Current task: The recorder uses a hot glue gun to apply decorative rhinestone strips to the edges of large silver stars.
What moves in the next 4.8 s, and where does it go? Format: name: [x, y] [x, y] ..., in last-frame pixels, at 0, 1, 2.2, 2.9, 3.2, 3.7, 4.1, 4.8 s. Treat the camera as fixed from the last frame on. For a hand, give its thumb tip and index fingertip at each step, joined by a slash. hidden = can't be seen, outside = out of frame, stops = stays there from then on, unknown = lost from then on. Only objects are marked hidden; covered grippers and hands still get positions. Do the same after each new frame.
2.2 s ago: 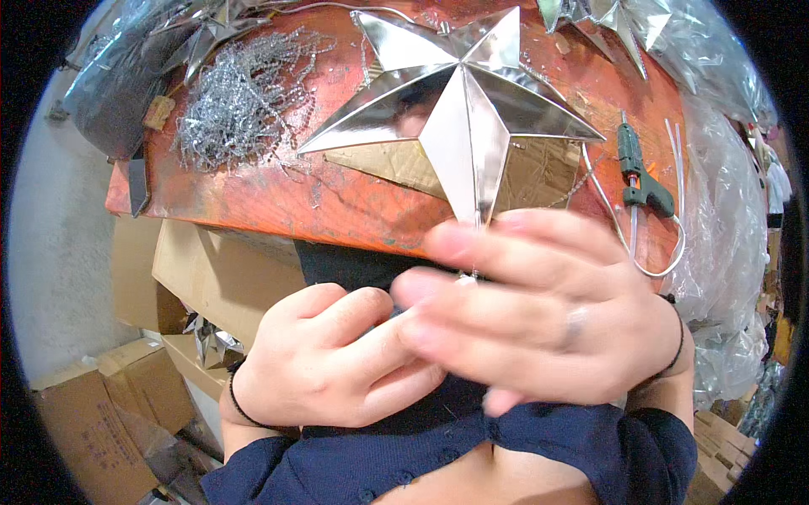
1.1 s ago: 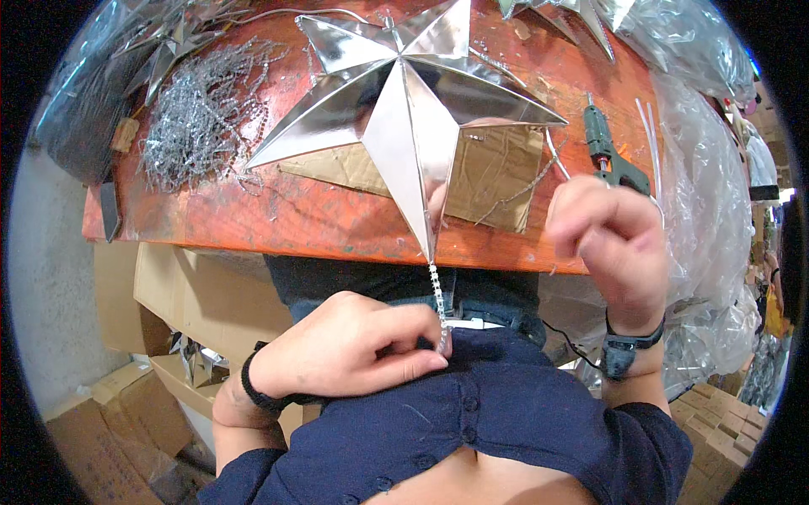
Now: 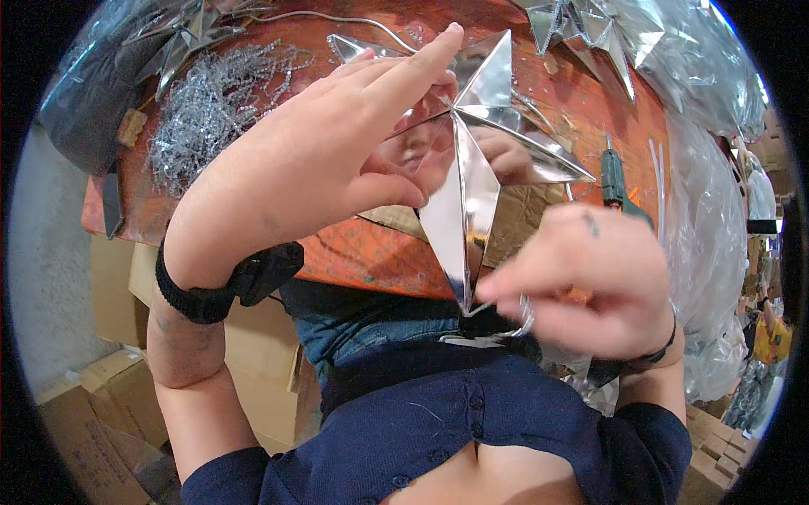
large silver star: [454, 111] [456, 112] [462, 116] [463, 120] [461, 121] [457, 111] [457, 110] [422, 73]
silver rhinestone strip: [512, 326] [471, 220] [472, 216] [473, 218] [473, 218] [468, 214] [346, 79] [346, 79]
left hand: [399, 186]/[464, 31] [423, 182]/[470, 40] [434, 155]/[468, 45] [447, 142]/[445, 51] [447, 127]/[438, 42] [421, 92]/[405, 16] [418, 159]/[407, 117] [276, 150]/[240, 103]
right hand: [510, 311]/[493, 293] [488, 166]/[486, 147] [477, 127]/[476, 114] [466, 116]/[465, 98] [461, 111]/[453, 82] [490, 17]/[483, 31] [582, 118]/[561, 118] [649, 224]/[645, 183]

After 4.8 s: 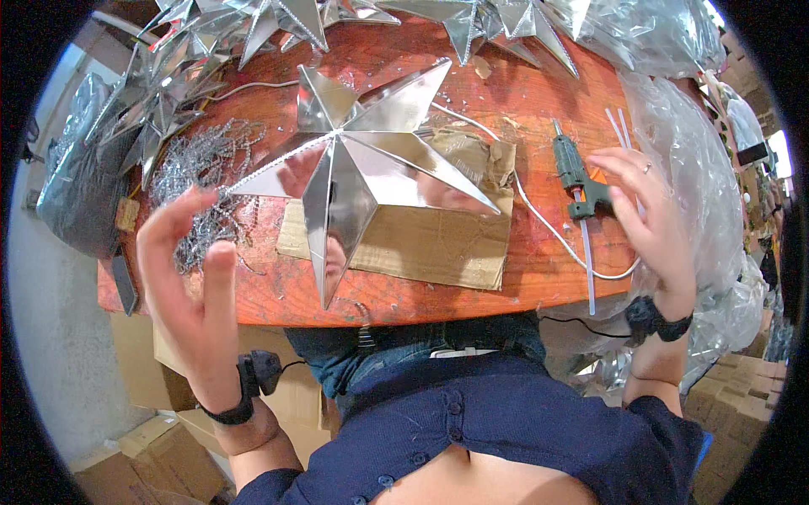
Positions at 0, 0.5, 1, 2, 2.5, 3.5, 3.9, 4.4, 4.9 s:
large silver star: [338, 134] [370, 111] stops
green hot glue gun: [575, 177] [592, 151] [482, 134] [469, 162] [498, 209] [472, 282] [474, 312] [469, 328] [489, 349]
silver rhinestone strip: [363, 313] [363, 313] [363, 313] [363, 313] [363, 313] [363, 313] [367, 335] [373, 351] [382, 353]
left hand: [234, 238]/[200, 205] [292, 271]/[291, 263] [275, 272]/[277, 280] [292, 281]/[282, 280] [300, 279]/[290, 279] [301, 279]/[298, 280] [374, 357]/[364, 340] [378, 399]/[370, 380] [385, 398]/[380, 378]
right hand: [614, 199]/[599, 159] [623, 188]/[604, 152] [451, 196]/[481, 112] [446, 226]/[493, 147] [488, 289]/[507, 193] [479, 268]/[470, 241] [485, 288]/[477, 277] [486, 303]/[477, 297] [495, 319]/[497, 303]

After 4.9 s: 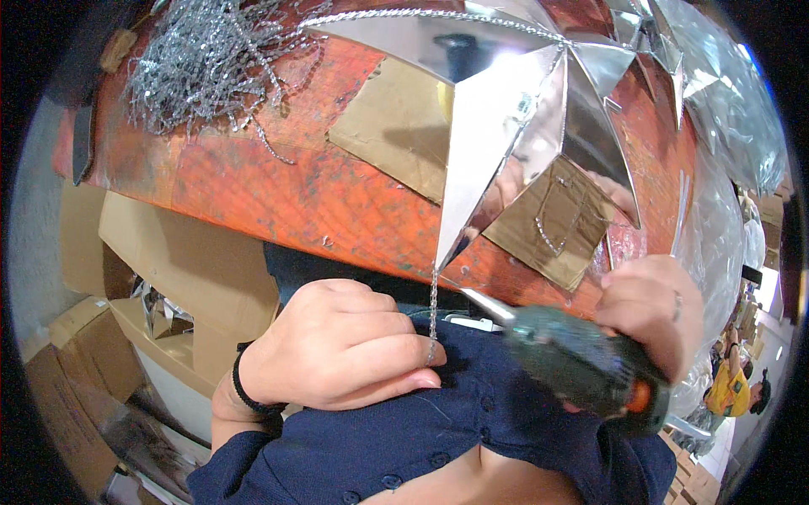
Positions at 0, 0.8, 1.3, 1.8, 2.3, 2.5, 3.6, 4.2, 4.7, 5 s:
large silver star: [566, 44] [566, 44] [566, 44] [553, 81] [553, 87] [549, 90] [569, 68] [566, 65] [565, 74] [553, 74]
green hot glue gun: [575, 357] [643, 221] stops
silver rhinestone strip: [434, 322] [495, 384] [493, 377] [588, 207] [556, 175] [566, 165] [573, 356] [521, 413] [542, 479] [609, 339]
left hand: [433, 383]/[430, 356] [445, 437]/[472, 425] [477, 91]/[595, 1] [490, 119]/[626, 13] [550, 130]/[594, 3] [536, 143]/[587, 12] [522, 149]/outside [479, 233]/[508, 209] [454, 236]/[504, 225] [461, 253]/[500, 237]
right hand: [596, 330]/[608, 317] [546, 361]/[534, 355] [522, 422]/[511, 419] [603, 181]/[609, 163] [573, 108]/[575, 89] [575, 100]/[582, 82] [582, 446]/[601, 436] [518, 503]/[523, 491] outside [696, 258]/[704, 232]

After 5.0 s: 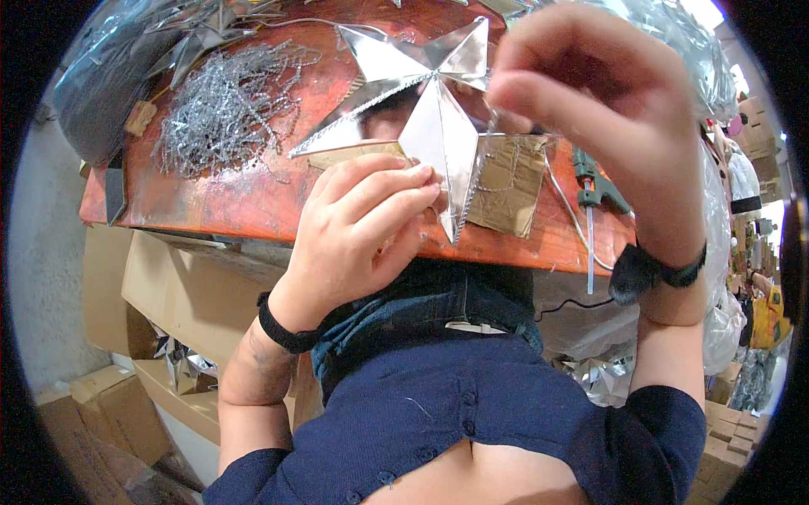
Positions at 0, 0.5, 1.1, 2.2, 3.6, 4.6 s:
silver rhinestone strip: [475, 177] [455, 165] [461, 167] [458, 163] [459, 153] [393, 135]
left hand: [411, 216]/[431, 190] [416, 219]/[433, 197] [388, 128]/[405, 22] unknown
right hand: [499, 95]/[507, 83] [442, 81]/[449, 72] [447, 76]/[451, 65] [441, 70]/[446, 50] [480, 23]/[472, 36] [547, 159]/[527, 126]

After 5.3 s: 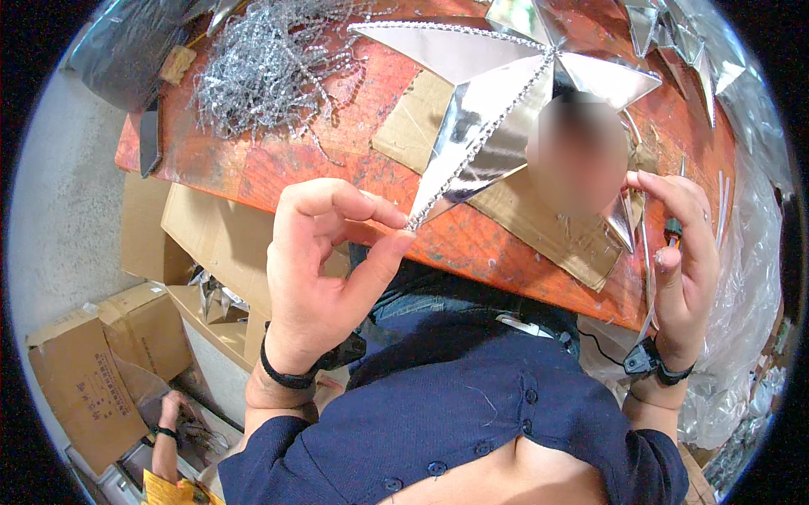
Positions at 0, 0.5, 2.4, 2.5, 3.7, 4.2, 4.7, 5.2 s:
green hot glue gun: [674, 225] [674, 225] hidden hidden [652, 157] [655, 170] [634, 197] [644, 200]
silver rhinestone strip: [483, 136] [452, 129] stops
left hand: [400, 240]/[359, 199] [388, 222]/[352, 168] [486, 336]/[517, 253] [507, 326]/[538, 238] [356, 138]/[349, 144] [357, 139]/[351, 141] [363, 147]/[350, 140] [402, 290]/[408, 238]
right hand: [659, 255]/[643, 177] [666, 267]/[647, 183] [778, 231]/[777, 185] unknown

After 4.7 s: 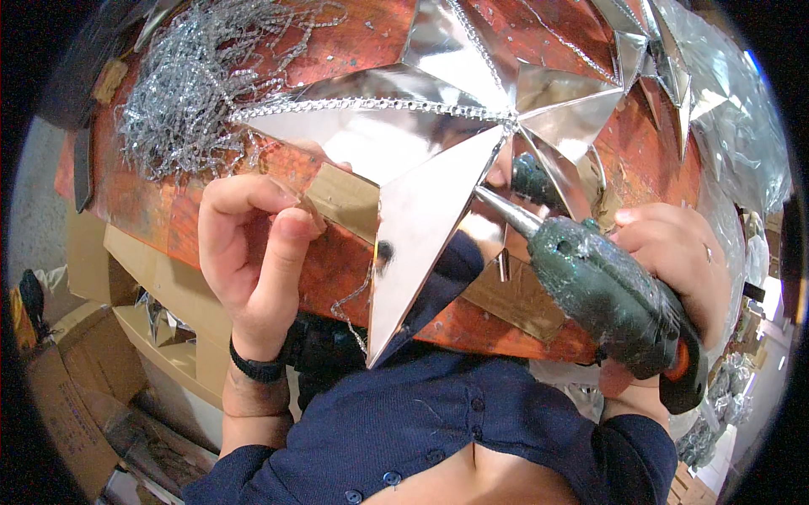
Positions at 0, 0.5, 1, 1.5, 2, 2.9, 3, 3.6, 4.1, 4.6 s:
green hot glue gun: [604, 290] [612, 293] [581, 341] [573, 387] [544, 396] [598, 420] [690, 360] [650, 315] [650, 315] hidden
silver rhinestone strip: [341, 309] [341, 309] [362, 295] [385, 298] [399, 356] [409, 391] [432, 402] [434, 436] [452, 441] [548, 338]
left hand: [297, 209]/[282, 198] [353, 388]/[353, 313] [373, 384]/[359, 317] [411, 392]/[389, 355] [401, 403]/[387, 381] [409, 432]/[398, 415] [424, 440]/[418, 425] [402, 487]/[423, 474] [377, 276]/[580, 96] [450, 195]/[586, 53]
right hand: [583, 295]/[619, 267] [606, 303]/[638, 267] [572, 327]/[602, 297] [571, 412]/[609, 342] [524, 463]/[587, 353] [562, 465]/[612, 371] [662, 393]/[704, 323] [483, 433]/[450, 434] [483, 481]/[475, 478] [584, 342]/[567, 314]

